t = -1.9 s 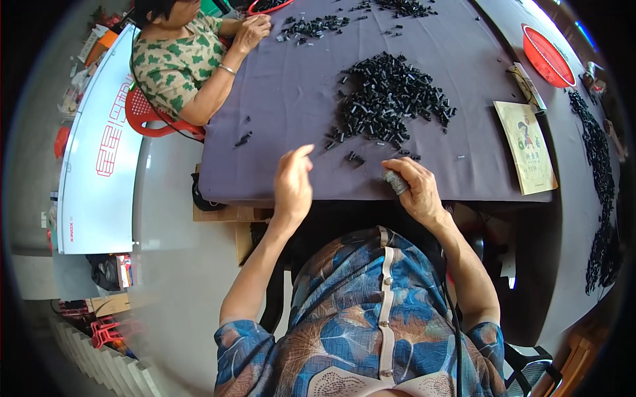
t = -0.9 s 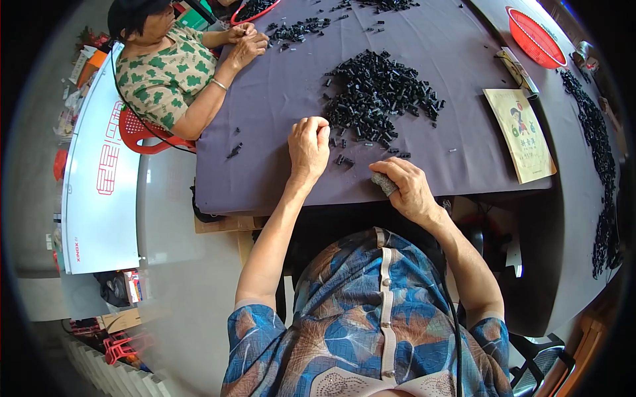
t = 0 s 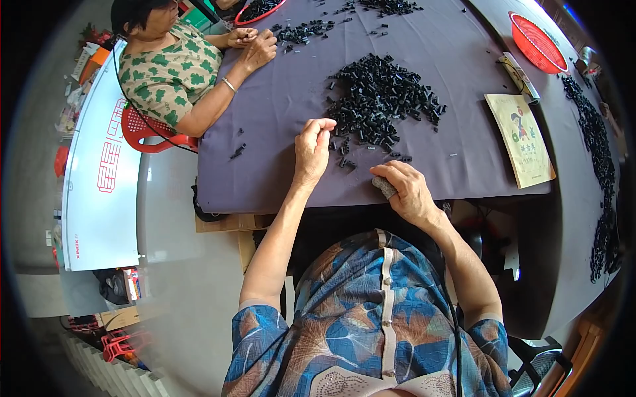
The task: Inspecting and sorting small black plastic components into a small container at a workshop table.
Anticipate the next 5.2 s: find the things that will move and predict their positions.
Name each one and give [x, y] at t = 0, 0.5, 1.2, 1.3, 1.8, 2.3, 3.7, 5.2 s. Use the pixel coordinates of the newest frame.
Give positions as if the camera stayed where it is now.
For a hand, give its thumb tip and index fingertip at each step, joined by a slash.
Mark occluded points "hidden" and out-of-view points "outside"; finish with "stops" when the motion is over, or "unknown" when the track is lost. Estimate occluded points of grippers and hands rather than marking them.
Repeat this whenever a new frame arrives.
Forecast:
tiny clear bulb with wire leads: hidden hidden hidden hidden hidden hidden [382, 184] [328, 160]
left hand: [326, 129]/[331, 123] [342, 136]/[339, 131] [336, 125]/[332, 122] [341, 128]/[337, 125] [378, 155]/[378, 148] [381, 155]/[385, 145] [378, 183]/[381, 180] [324, 160]/[328, 155]
right hand: [393, 191]/[376, 169] [390, 191]/[375, 170] [392, 191]/[374, 171] [389, 192]/[375, 172] [474, 145]/[466, 131] [461, 160]/[456, 152] [391, 188]/[389, 175] [388, 155]/[378, 147]

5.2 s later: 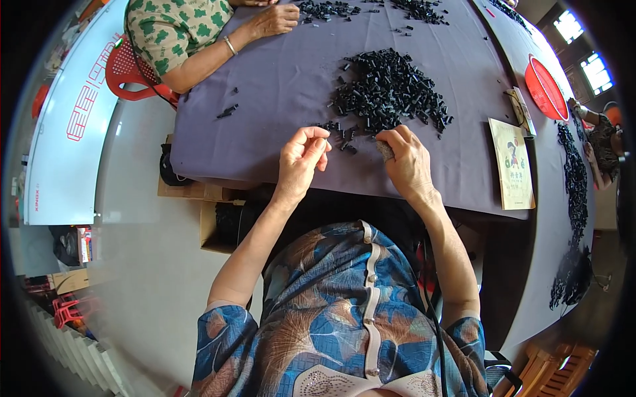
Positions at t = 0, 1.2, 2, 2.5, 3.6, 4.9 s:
small black plastic socket: hidden [358, 155] [376, 170] [385, 156] [383, 159] [388, 170]
tiny clear bulb with wire leads: [327, 140] hidden hidden [383, 150] [381, 153] hidden
left hand: [323, 139]/[328, 135] [355, 156]/[362, 151] [373, 165]/[374, 166] [380, 151]/[379, 143] [375, 153]/[376, 144] [384, 162]/[381, 141]
right hand: [388, 149]/[381, 138] [376, 168]/[368, 153] [386, 180]/[384, 170] [388, 169]/[396, 158] [390, 173]/[396, 164] [376, 184]/[386, 158]

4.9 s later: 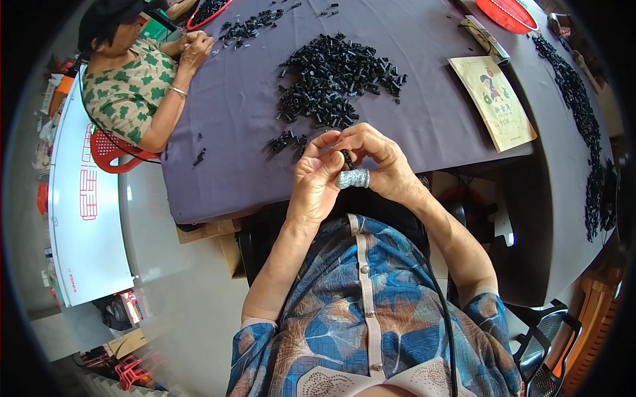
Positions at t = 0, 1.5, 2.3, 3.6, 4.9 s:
small black plastic socket: [347, 159] [358, 132] hidden hidden hidden
left hand: [338, 153]/[333, 132] [292, 145]/[290, 144] [282, 145]/[282, 138] [315, 97]/[320, 91] [284, 111]/[283, 104]
right hand: [338, 178]/[338, 149] [375, 144]/[365, 127] [335, 165]/[325, 132] [370, 124]/[362, 100] [371, 133]/[363, 105]

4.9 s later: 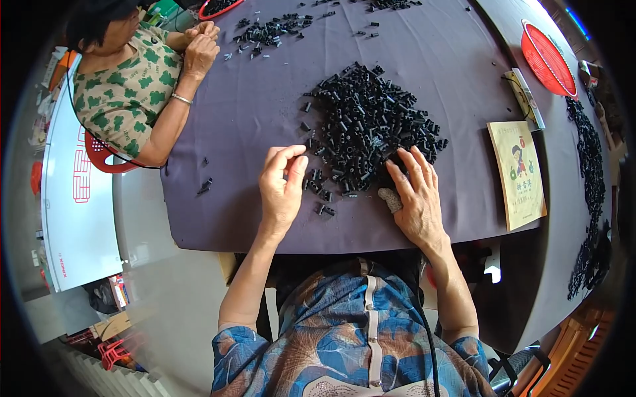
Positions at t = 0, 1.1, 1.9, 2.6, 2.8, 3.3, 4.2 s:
left hand: [305, 157]/[304, 149] [293, 149]/[301, 142] [310, 164]/[311, 159] [326, 157]/[321, 154] [310, 153]/[308, 157] [331, 209]/[333, 219] [319, 196]/[314, 192]
right hand: [392, 192]/[391, 163] [400, 197]/[385, 172] [403, 200]/[388, 174] [400, 198]/[386, 176] [403, 197]/[388, 176] [353, 236]/[345, 222] [358, 240]/[355, 234]

